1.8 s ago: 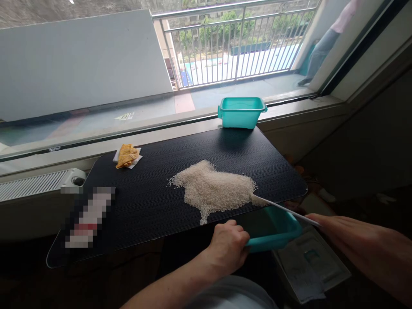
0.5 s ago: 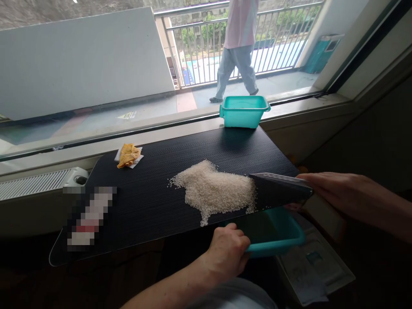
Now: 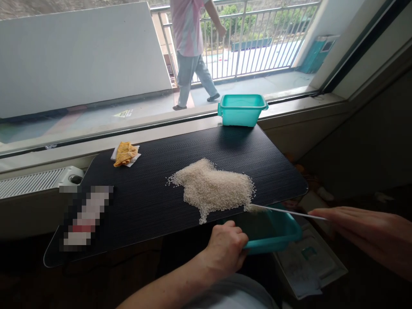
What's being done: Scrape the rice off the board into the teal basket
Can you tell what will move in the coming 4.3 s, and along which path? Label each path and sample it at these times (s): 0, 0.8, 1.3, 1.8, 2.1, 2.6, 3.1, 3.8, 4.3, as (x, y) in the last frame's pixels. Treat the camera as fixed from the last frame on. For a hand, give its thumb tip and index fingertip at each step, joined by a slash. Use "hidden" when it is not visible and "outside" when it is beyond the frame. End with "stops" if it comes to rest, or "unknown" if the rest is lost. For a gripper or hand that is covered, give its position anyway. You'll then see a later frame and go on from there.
white slotted plastic scraper: (288, 213) (291, 214) (277, 191) (275, 185) (271, 185) (282, 212) (274, 185) (273, 185) (275, 201)
teal plastic basket: (267, 230) (267, 231) (263, 229) (262, 230) (263, 230) (263, 231) (262, 230) (261, 231) (258, 232)
left hand: (245, 249)/(239, 250) (245, 251)/(239, 252) (241, 249)/(236, 251) (240, 251)/(235, 253) (240, 251)/(236, 253) (241, 250)/(236, 253) (241, 252)/(236, 253) (238, 252)/(234, 255) (235, 251)/(232, 254)
right hand: (329, 226)/(304, 216) (330, 223)/(306, 215) (307, 194)/(291, 193) (304, 184)/(289, 183) (296, 180)/(282, 182) (322, 222)/(297, 215) (300, 182)/(287, 184) (299, 180)/(287, 181) (308, 207)/(291, 205)

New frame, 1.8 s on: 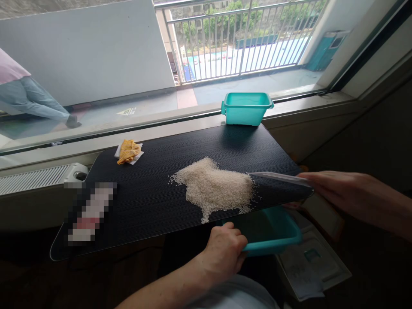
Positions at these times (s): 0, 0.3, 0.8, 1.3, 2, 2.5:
white slotted plastic scraper: (281, 186) (276, 186) (287, 214) (279, 186) (279, 186) (280, 203)
right hand: (311, 186)/(295, 185) (302, 182)/(288, 183) (330, 226)/(303, 218) (307, 183)/(293, 185) (307, 182)/(293, 182) (315, 210)/(297, 208)

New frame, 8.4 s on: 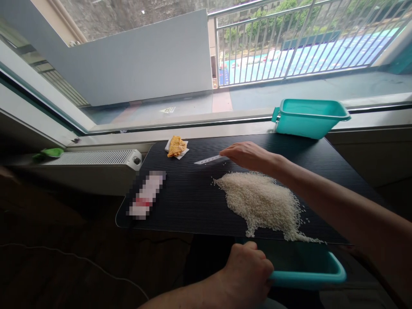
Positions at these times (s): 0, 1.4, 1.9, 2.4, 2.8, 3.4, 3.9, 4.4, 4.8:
white slotted plastic scraper: (211, 160) hidden (355, 205) (341, 228) (371, 246) (349, 241) (338, 207) (355, 262) (326, 206)
teal plastic basket: (299, 264) (318, 272) (320, 273) (318, 271) (318, 272) (309, 270) (307, 269) (307, 271) (307, 268)
left hand: (272, 282)/(263, 280) (289, 283)/(281, 284) (286, 283)/(282, 286) (284, 286)/(279, 286) (282, 286)/(279, 288) (275, 286)/(271, 286) stops

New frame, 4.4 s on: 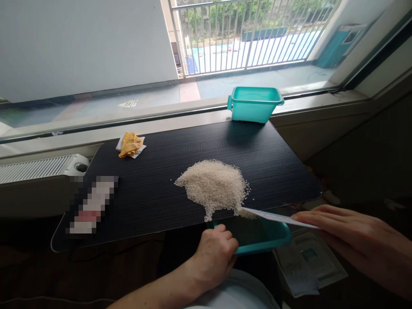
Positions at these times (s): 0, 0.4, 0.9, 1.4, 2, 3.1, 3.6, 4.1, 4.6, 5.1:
white slotted plastic scraper: (278, 218) (264, 178) (277, 223) (257, 149) (271, 216) (271, 214) (257, 168) (267, 209) (256, 171) (260, 193)
right hand: (315, 227)/(294, 222) (285, 172)/(273, 171) (312, 233)/(290, 226) (268, 144)/(263, 144) (310, 231)/(284, 221) (310, 230)/(288, 227) (275, 160)/(264, 159) (303, 219)/(284, 219) (278, 167)/(266, 167) (287, 187)/(273, 190)

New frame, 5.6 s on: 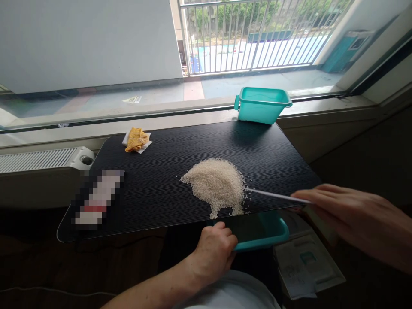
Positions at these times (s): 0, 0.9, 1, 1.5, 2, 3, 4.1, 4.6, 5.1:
white slotted plastic scraper: (278, 198) (272, 190) (271, 189) (272, 191) (274, 194) (275, 195) (267, 190) (258, 194) (270, 195)
teal plastic basket: (254, 231) (256, 233) (254, 232) (252, 230) (254, 231) (250, 232) (249, 233) (242, 233) (249, 234)
left hand: (232, 251)/(229, 252) (233, 252)/(230, 252) (231, 252)/(228, 254) (229, 250)/(227, 252) (231, 252)/(227, 253) (227, 253)/(224, 254) (224, 255)/(222, 257) (219, 253)/(217, 256) (224, 256)/(222, 258)

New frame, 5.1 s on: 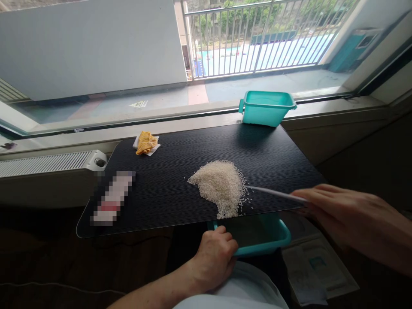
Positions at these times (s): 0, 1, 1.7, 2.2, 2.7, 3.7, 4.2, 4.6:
white slotted plastic scraper: (276, 197) (274, 217) (246, 222) (237, 224) (257, 228) (247, 174) (258, 210) (265, 177)
teal plastic basket: (256, 235) (255, 235) (246, 237) (243, 239) (248, 240) (250, 232) (258, 234) (255, 233)
left hand: (231, 256)/(229, 258) (232, 255)/(229, 257) (222, 258)/(220, 258) (223, 257)/(221, 256) (226, 255)/(224, 256) (228, 255)/(225, 257) (236, 253)/(232, 253) (233, 253)/(229, 255)
right hand: (302, 193)/(288, 194) (315, 224)/(294, 228) (287, 221)/(270, 230) (271, 216)/(254, 224) (301, 225)/(273, 226) (269, 165)/(261, 171) (298, 223)/(285, 229) (290, 171)/(280, 176)

